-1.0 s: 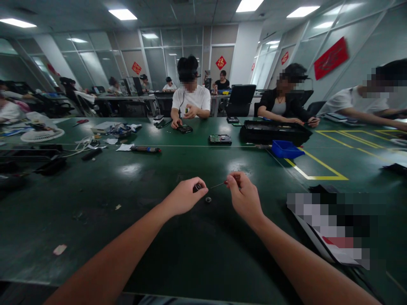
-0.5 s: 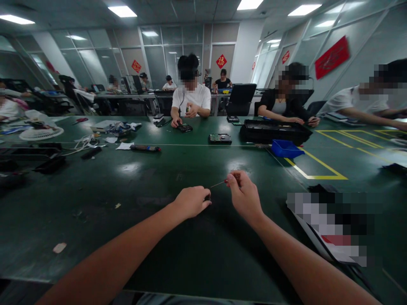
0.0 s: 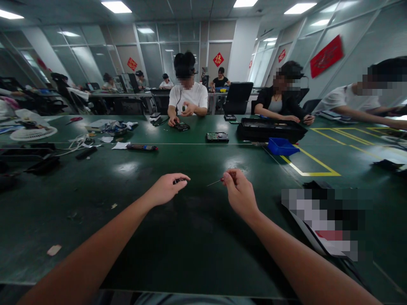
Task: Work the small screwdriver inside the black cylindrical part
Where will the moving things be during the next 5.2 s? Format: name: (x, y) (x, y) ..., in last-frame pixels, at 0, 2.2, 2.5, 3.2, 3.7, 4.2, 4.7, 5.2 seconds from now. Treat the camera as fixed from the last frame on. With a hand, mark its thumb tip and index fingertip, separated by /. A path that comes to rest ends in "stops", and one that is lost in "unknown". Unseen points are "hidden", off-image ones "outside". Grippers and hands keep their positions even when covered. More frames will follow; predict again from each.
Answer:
black cylindrical part with silver rim: (179, 180) hidden (73, 174) (198, 185) (193, 185) (196, 187) stops
right hand: (225, 174)/(223, 177) (223, 174)/(222, 177) (223, 174)/(222, 178) (222, 174)/(220, 179) (223, 177)/(219, 175) (218, 178)/(220, 184) (221, 179)/(218, 180) (223, 178)/(216, 181)

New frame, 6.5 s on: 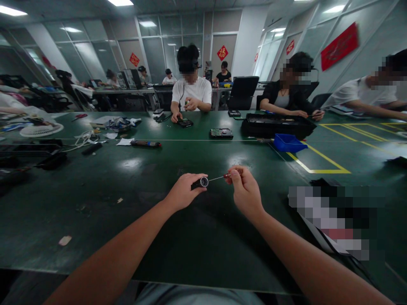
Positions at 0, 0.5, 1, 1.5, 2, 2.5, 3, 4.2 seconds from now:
black cylindrical part with silver rim: (201, 182) (201, 183) (201, 183) (201, 183) (201, 183) (200, 183) (201, 186) (212, 187)
left hand: (205, 189)/(207, 176) (205, 189)/(208, 177) (205, 189)/(208, 177) (205, 189)/(207, 177) (204, 189)/(209, 177) (204, 189)/(208, 177) (203, 192)/(208, 180) (216, 191)/(215, 188)
right hand: (233, 170)/(228, 172) (224, 173)/(226, 180) (228, 174)/(222, 177) (228, 174)/(222, 170) (231, 167)/(227, 172) (234, 167)/(228, 171) (225, 175)/(223, 177) (233, 169)/(229, 171)

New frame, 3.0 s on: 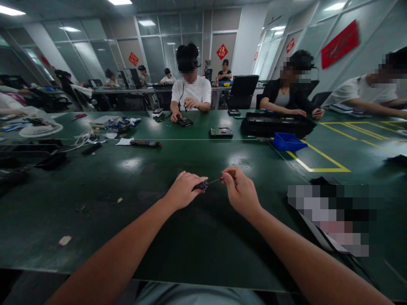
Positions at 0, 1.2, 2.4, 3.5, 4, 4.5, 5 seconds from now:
black cylindrical part with silver rim: (201, 186) (212, 186) (41, 178) hidden hidden hidden (192, 174)
left hand: (203, 191)/(208, 179) (215, 190)/(214, 187) (46, 174)/(50, 170) unknown
right hand: (225, 174)/(222, 176) (232, 168)/(229, 170) (230, 169)/(227, 171) (228, 170)/(225, 173) stops

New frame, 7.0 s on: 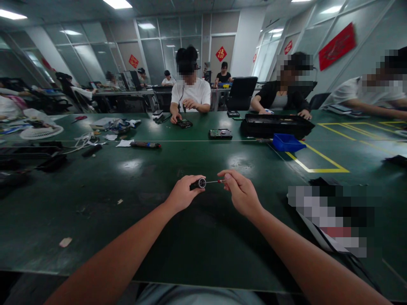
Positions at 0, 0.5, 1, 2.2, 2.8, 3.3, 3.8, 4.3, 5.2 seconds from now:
right hand: (226, 175)/(218, 175) (230, 167)/(226, 173) (231, 168)/(227, 171) (222, 176)/(218, 179) (225, 174)/(220, 173) (228, 167)/(225, 174) (228, 169)/(224, 173) (220, 177)/(223, 180) (224, 178)/(219, 176)

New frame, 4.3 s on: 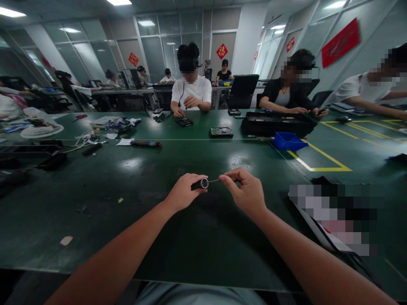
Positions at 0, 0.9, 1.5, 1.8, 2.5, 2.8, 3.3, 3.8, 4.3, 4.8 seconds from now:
right hand: (221, 175)/(224, 179) (225, 176)/(220, 175) (231, 166)/(228, 173) (235, 164)/(231, 170) (224, 173)/(226, 178) (226, 177)/(222, 178) (227, 173)/(220, 171) (232, 165)/(228, 170) (234, 165)/(229, 170) (229, 170)/(226, 173)

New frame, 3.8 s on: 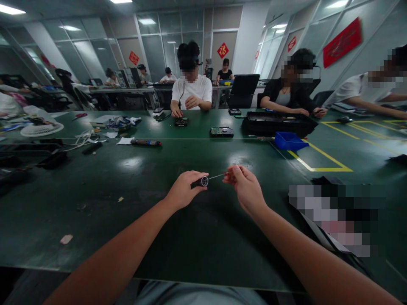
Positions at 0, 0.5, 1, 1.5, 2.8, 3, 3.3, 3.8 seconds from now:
black cylindrical part with silver rim: (201, 181) (200, 182) (199, 182) (200, 183) (199, 178) (203, 179) (203, 179) (165, 163)
left hand: (205, 187)/(208, 175) (206, 187)/(208, 175) (204, 188)/(207, 176) (204, 189)/(207, 177) (205, 179)/(205, 178) (206, 180)/(209, 178) (206, 182)/(206, 182) (177, 166)/(174, 166)
right hand: (232, 165)/(228, 170) (234, 165)/(229, 170) (230, 169)/(226, 173) stops

